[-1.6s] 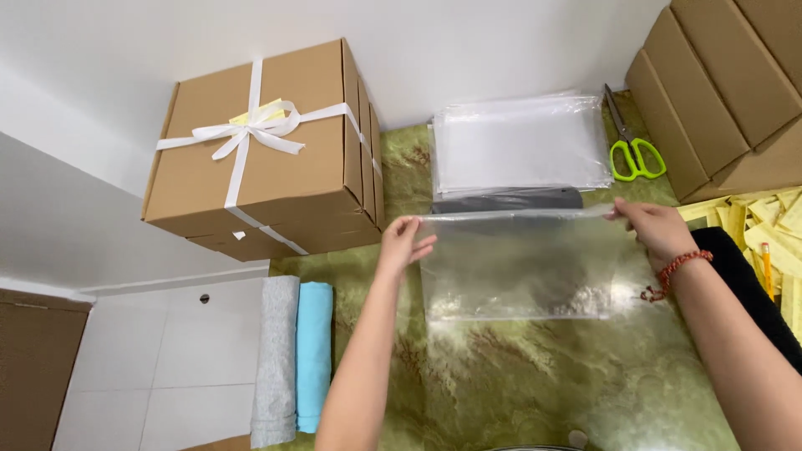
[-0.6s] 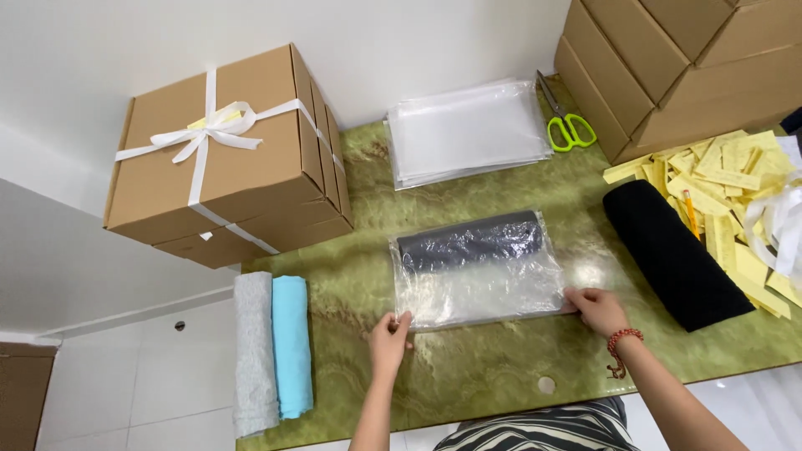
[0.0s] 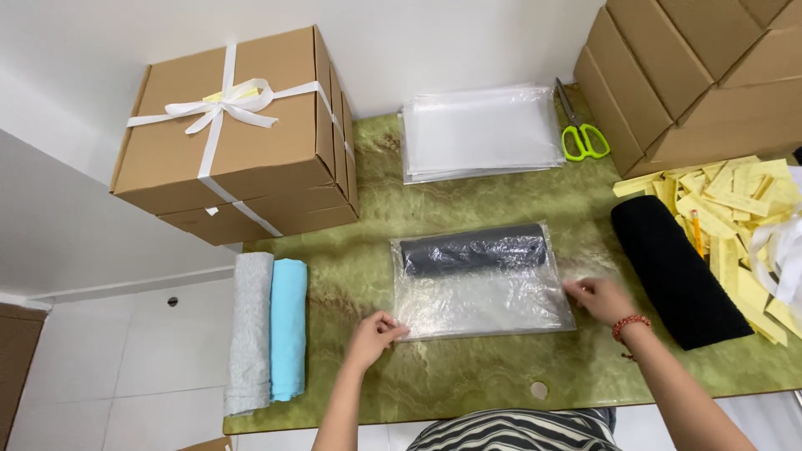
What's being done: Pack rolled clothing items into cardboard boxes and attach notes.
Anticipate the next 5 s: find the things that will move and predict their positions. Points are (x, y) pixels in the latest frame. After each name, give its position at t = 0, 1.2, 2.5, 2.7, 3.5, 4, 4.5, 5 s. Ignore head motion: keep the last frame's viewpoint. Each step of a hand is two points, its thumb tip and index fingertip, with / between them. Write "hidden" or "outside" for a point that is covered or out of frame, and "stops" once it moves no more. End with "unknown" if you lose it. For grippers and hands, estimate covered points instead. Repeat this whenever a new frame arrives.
clear plastic bag: (481, 283) (484, 272) (479, 275) (477, 267) (482, 274) (482, 270) (475, 274) (482, 296)
dark gray rolled garment: (474, 251) (479, 243) (480, 271) (480, 262) (481, 270) (483, 267) (487, 296) (487, 296)
left hand: (402, 329)/(394, 325) (418, 239)/(410, 246) (417, 247)/(411, 244) (410, 235)/(411, 239) (402, 237)/(403, 237) (387, 260)/(400, 270) (394, 302)/(399, 302) (384, 323)/(388, 327)
right hand: (564, 285)/(572, 292) (535, 230)/(545, 238) (530, 244)/(536, 244) (542, 231)/(543, 241) (551, 232)/(546, 235) (558, 242)/(557, 249) (556, 306)/(560, 311) (569, 331)/(573, 332)

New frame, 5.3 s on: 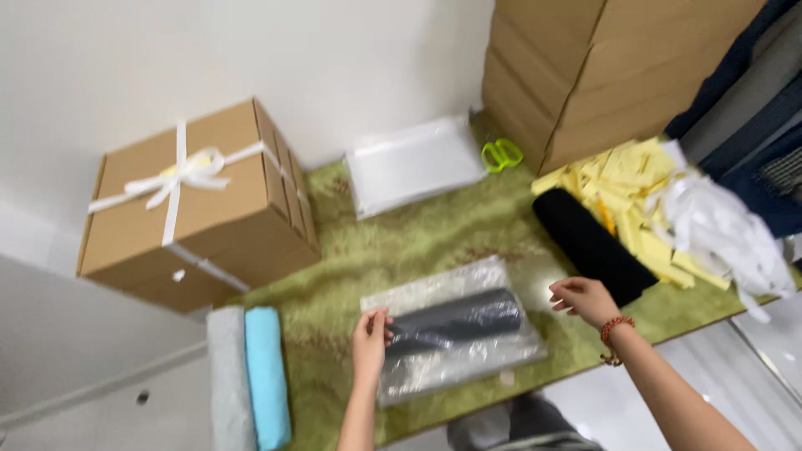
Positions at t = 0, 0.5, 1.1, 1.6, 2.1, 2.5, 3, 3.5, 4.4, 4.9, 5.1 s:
plain cardboard mailer box: hidden outside outside outside outside (522, 0) (433, 164) (436, 167) (442, 174) (443, 159) (432, 137)
left hand: (381, 315)/(387, 312) (539, 105)/(539, 103) outside outside outside (328, 101)/(336, 112) (327, 230)/(334, 232) (363, 237)/(348, 255) (396, 245)/(403, 250) (367, 102)/(359, 117) (365, 44)/(353, 56)
right hand: (557, 289)/(555, 291) (667, 97)/(658, 95) (690, 91)/(674, 94) (692, 70)/(676, 69) (752, 8)/(707, 17) (666, 14)/(607, 32) (548, 163)/(529, 175) (532, 178)/(527, 177) (551, 181)/(535, 190) (518, 207)/(531, 192) (524, 212)/(529, 204)

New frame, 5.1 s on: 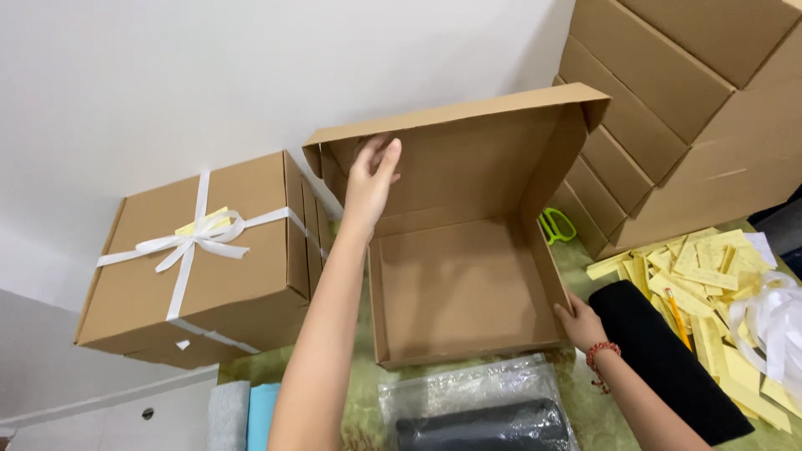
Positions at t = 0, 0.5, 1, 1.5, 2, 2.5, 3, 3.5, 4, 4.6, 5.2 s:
clear plastic bag: (476, 411) (476, 411) (476, 411) (483, 409) (479, 425) (472, 328) (477, 276) (468, 286) (467, 297) (467, 297) hidden
dark gray rolled garment: (479, 427) (479, 427) (479, 427) (482, 410) (476, 425) (473, 332) (476, 273) (470, 285) (467, 292) (467, 292) hidden
plain cardboard mailer box: (464, 244) (460, 227) (459, 244) (450, 233) (450, 233) (450, 233) (450, 233) (450, 233) (455, 242) (465, 302) (465, 313)
left hand: (399, 146)/(385, 142) (421, 176)/(413, 163) (363, 344)/(358, 334) (410, 407)/(378, 392) (413, 444)/(391, 421) (393, 369)/(374, 338) (413, 280)/(397, 272) (407, 296)/(394, 283) (373, 333)/(370, 311) (337, 357)/(342, 341) (360, 356)/(358, 343)
right hand: (554, 306)/(560, 294) (560, 310)/(564, 294) (564, 298)/(578, 287) (545, 384)/(562, 389) (545, 445)/(556, 417) (559, 357)/(553, 322) (527, 261)/(528, 250) (546, 192)/(544, 184) (546, 152)/(549, 145) (589, 302)/(586, 298) (570, 391)/(579, 330)

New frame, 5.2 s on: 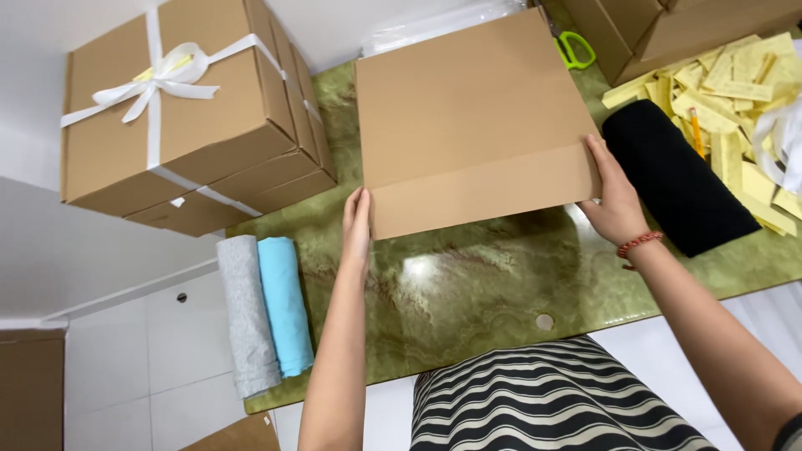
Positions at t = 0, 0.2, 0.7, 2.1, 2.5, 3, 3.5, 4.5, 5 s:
plain cardboard mailer box: (470, 125) (466, 124) (466, 119) (484, 110) (509, 151) (509, 141) (508, 126) (510, 137) (496, 201)
left hand: (366, 189)/(363, 186) (370, 191)/(364, 187) (383, 201)/(368, 192) (334, 145)/(338, 122) (306, 166)/(314, 141) (315, 169)/(317, 148) (315, 162)/(314, 137) (371, 200)/(316, 149) (412, 263)/(386, 249)
right hand: (575, 198)/(588, 133) (590, 194)/(578, 145) (565, 207)/(572, 151) (627, 102)/(604, 80) (689, 99)/(648, 122) (714, 81)/(667, 97) (731, 66)/(667, 105) (677, 134)/(705, 77) (628, 244)/(621, 239)

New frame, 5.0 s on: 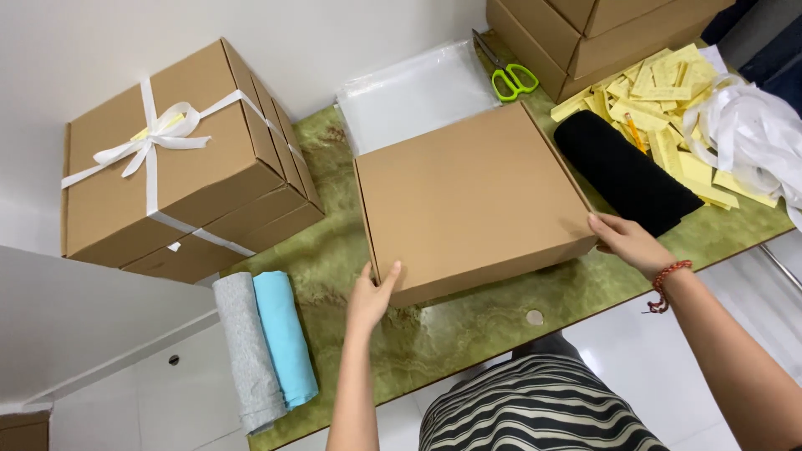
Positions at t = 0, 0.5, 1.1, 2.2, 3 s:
plain cardboard mailer box: (471, 203) (465, 197) (456, 190) stops
loose white ribbon: (749, 135) (749, 135) (749, 135) (607, 257) (517, 313)
left hand: (400, 265)/(374, 259) (417, 254)/(377, 230) (513, 233)/(502, 216) (529, 276)/(532, 282) (438, 304)/(395, 285)
right hand: (592, 219)/(587, 219) (585, 212)/(590, 211) (679, 142)/(678, 145) (548, 296)/(543, 267) (532, 286)/(524, 279)

